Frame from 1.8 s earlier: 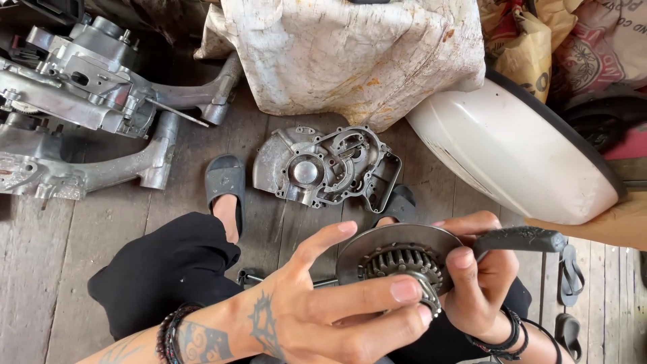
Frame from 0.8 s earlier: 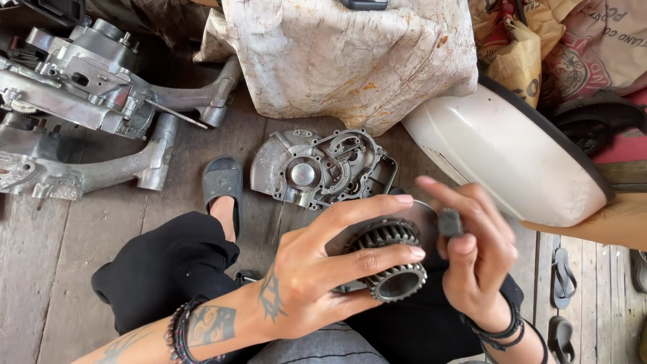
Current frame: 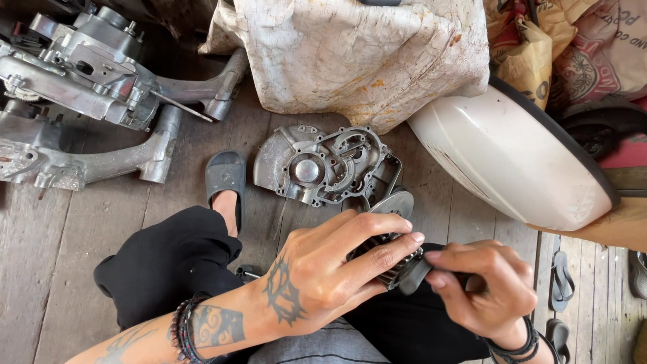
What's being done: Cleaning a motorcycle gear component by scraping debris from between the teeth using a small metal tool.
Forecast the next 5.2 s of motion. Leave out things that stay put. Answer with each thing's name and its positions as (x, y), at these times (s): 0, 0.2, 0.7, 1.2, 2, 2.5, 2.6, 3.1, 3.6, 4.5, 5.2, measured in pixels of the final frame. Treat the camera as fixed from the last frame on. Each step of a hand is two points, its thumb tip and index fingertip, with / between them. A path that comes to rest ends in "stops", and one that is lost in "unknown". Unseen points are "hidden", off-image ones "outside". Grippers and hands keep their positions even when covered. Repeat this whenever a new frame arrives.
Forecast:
dark grey bent scraping tool: (450, 273) (451, 271) (445, 273) (434, 283) (467, 254) (470, 260) (474, 295) (478, 296) stops
left hand: (388, 270)/(416, 237) (388, 268)/(419, 238) (384, 280)/(415, 243) (377, 261)/(410, 242) (385, 257)/(418, 243) (382, 272)/(420, 249) (380, 257)/(416, 251) (393, 263)/(413, 241) (395, 272)/(412, 239) stops
right hand: (431, 272)/(437, 255) (435, 268)/(443, 255) (428, 276)/(435, 261) (411, 288)/(418, 269) (427, 314)/(439, 262) (412, 320)/(432, 269) (483, 272)/(452, 255) (402, 292)/(422, 253) (397, 296)/(425, 262) (396, 298)/(427, 262) (399, 292)/(427, 265)

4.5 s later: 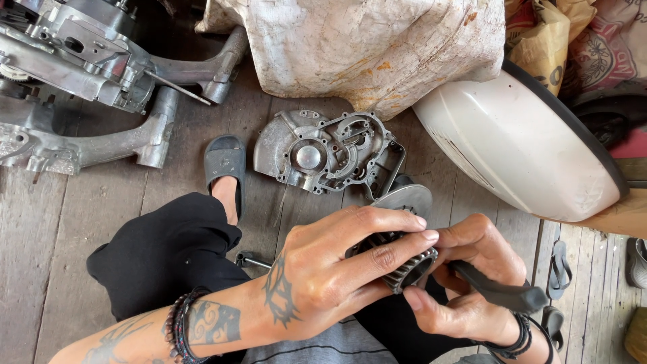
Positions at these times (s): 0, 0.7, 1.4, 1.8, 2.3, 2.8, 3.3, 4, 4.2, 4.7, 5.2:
dark grey bent scraping tool: (491, 288) (495, 288) (492, 286) (490, 287) (487, 284) (480, 276) (475, 273) (466, 255) (469, 250) (464, 257) (483, 258)
left hand: (409, 270)/(429, 236) (408, 269)/(430, 238) (405, 266)/(430, 238) (411, 264)/(430, 237) (408, 263)/(430, 237) (406, 253)/(428, 237) (396, 274)/(429, 233) (399, 258)/(426, 225) (402, 259)/(426, 225) (398, 251)/(427, 227) (412, 266)/(432, 234)
right hand: (406, 292)/(438, 255) (408, 286)/(437, 259) (402, 291)/(438, 257) (402, 291)/(435, 257) (401, 293)/(435, 254) (401, 290)/(436, 251) (484, 276)/(489, 246) (410, 287)/(428, 261) (420, 278)/(440, 251) (409, 288)/(425, 264) (422, 282)/(443, 265)

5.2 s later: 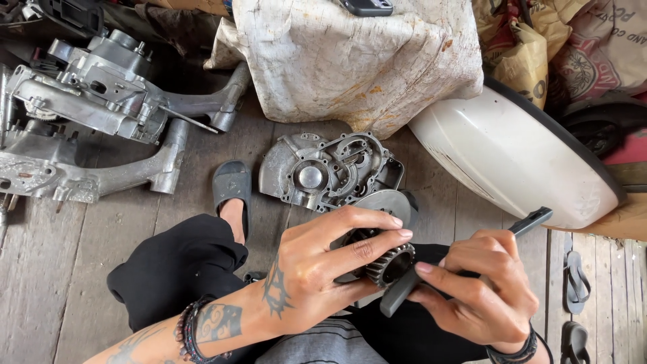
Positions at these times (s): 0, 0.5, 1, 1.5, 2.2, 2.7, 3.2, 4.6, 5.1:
dark grey bent scraping tool: (461, 258) (476, 245) (473, 252) (483, 242) (482, 235) (478, 238) (469, 245) (494, 241) (481, 248)
left hand: (395, 266)/(406, 235) (405, 281)/(406, 234) (404, 293)/(412, 248) (401, 286)/(411, 248) (404, 282)/(409, 242) (392, 277)/(409, 240) (395, 270)/(408, 234) (407, 279)/(407, 230) (405, 283)/(405, 228)
right hand: (409, 283)/(426, 266) (433, 265)/(448, 247) (430, 282)/(449, 257) (439, 261)/(458, 242) (440, 251)/(455, 233) (434, 255)/(452, 235) (415, 264)/(434, 247) (440, 256)/(458, 241) (430, 266)/(445, 248)

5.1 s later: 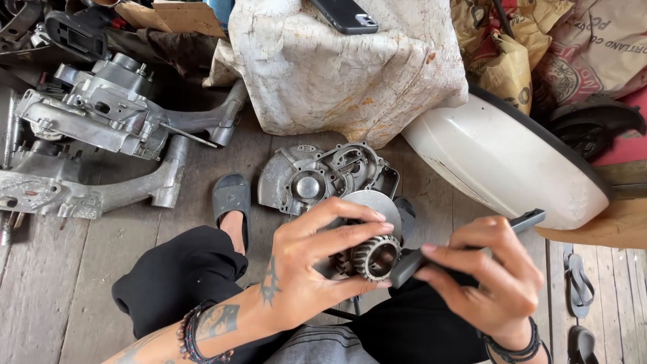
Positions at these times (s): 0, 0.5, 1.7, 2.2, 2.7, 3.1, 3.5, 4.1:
metal gear with round disc plate: (362, 244) (345, 257) (336, 242) (343, 248) (352, 260) (354, 265) stops
dark grey bent scraping tool: (463, 246) (443, 247) (418, 259) (434, 266) (446, 276) (439, 276) (441, 264) (462, 257)
left hand: (390, 279)/(389, 227) (337, 216)/(367, 236) (331, 203)/(349, 178) (337, 204)/(361, 186) (349, 211)/(371, 194) (353, 215)/(378, 200) (357, 218)/(380, 203) (360, 221)/(382, 209)
right hand: (417, 265)/(431, 247) (426, 271)/(423, 246) (374, 315)/(372, 273) (396, 333)/(382, 278) (393, 353)/(403, 267) (395, 309)/(388, 277) (421, 335)/(390, 276) (461, 340)/(434, 249)

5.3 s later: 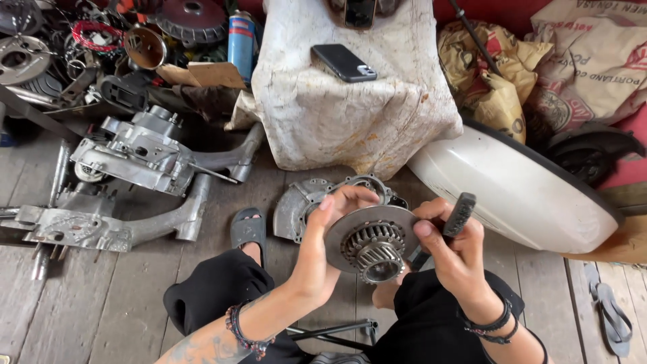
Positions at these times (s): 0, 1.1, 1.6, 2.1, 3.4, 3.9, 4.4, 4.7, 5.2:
metal gear with round disc plate: (374, 245) (344, 206) (339, 211) (340, 216) (330, 216) (336, 213) (339, 217) stops
dark grey bent scraping tool: (447, 231) hidden hidden (440, 241) (415, 222) (401, 234) (410, 233) (389, 249) (385, 252)
left hand: (332, 197)/(373, 203) (311, 173)/(338, 179) (304, 179)/(334, 184) (301, 201)/(334, 194) (294, 189)/(339, 200) (297, 201)/(345, 209) (304, 213)/(353, 226) (301, 205)/(350, 217) (304, 216)/(339, 184)

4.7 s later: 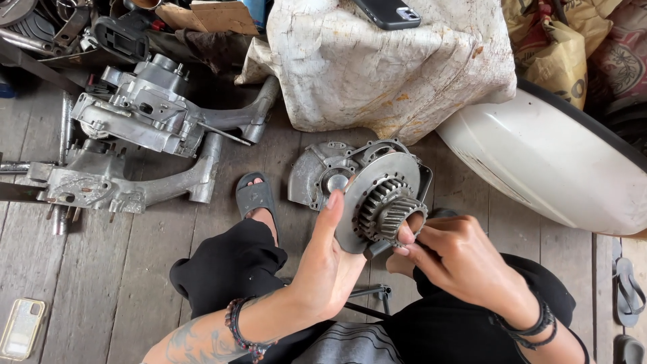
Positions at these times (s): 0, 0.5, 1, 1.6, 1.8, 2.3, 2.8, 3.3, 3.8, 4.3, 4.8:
metal gear with round disc plate: (382, 205) (386, 203) (387, 205) (390, 206) (392, 205) (380, 201) (375, 201) (385, 210) (378, 209) (379, 218) (379, 220)
dark grey bent scraping tool: (430, 237) (424, 240) (419, 248) (429, 267) (429, 286) (413, 244) (403, 274) (405, 280) (405, 268) (458, 238) (463, 229)
left hand: (335, 191)/(395, 207) (342, 207)/(382, 164) (343, 209)/(385, 169) (345, 197)/(393, 178) (348, 201)/(395, 168) (324, 212)/(374, 167) (307, 235)/(367, 164) (325, 260)/(378, 174) (305, 234)/(372, 170) (314, 211)/(377, 188) (321, 206)/(383, 190)
right hand: (401, 246)/(418, 251) (400, 250)/(425, 261) (399, 252)/(419, 264) (404, 276)/(417, 269) (395, 293)/(402, 274) (411, 254)/(411, 243) (394, 273)/(401, 282) (395, 282)/(397, 295) (394, 270)/(392, 274) (450, 239)/(463, 254) (461, 231)/(475, 249)

